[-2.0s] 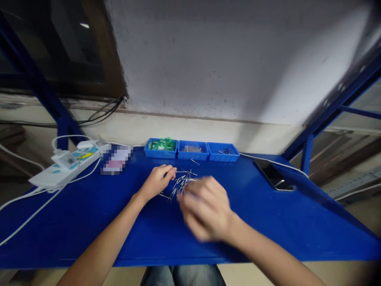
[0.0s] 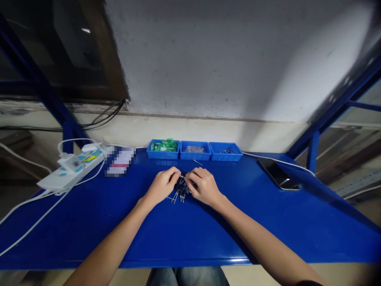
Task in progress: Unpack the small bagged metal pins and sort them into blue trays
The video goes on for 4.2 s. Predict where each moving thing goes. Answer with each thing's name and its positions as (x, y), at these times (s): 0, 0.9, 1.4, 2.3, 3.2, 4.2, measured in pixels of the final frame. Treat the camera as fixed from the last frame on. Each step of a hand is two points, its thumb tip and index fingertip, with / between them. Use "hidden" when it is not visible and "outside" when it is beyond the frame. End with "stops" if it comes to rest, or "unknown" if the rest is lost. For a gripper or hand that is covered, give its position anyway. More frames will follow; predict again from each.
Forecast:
thin silver metal pin: (183, 177) (192, 167) hidden hidden hidden hidden
thin silver metal pin: hidden hidden (181, 179) (182, 177) (230, 154) hidden
thin silver metal pin: (171, 199) (171, 199) (171, 199) (171, 199) (171, 197) (185, 178)
left hand: (179, 173)/(179, 179) (182, 176)/(179, 180) (175, 178)/(175, 182) (177, 172)/(175, 180) (164, 196)/(164, 195) (178, 176)/(178, 181)
right hand: (187, 180)/(186, 181) (198, 169)/(197, 169) (200, 170)/(199, 165) (187, 181)/(186, 178) (226, 157)/(231, 153) (186, 183)/(187, 178)

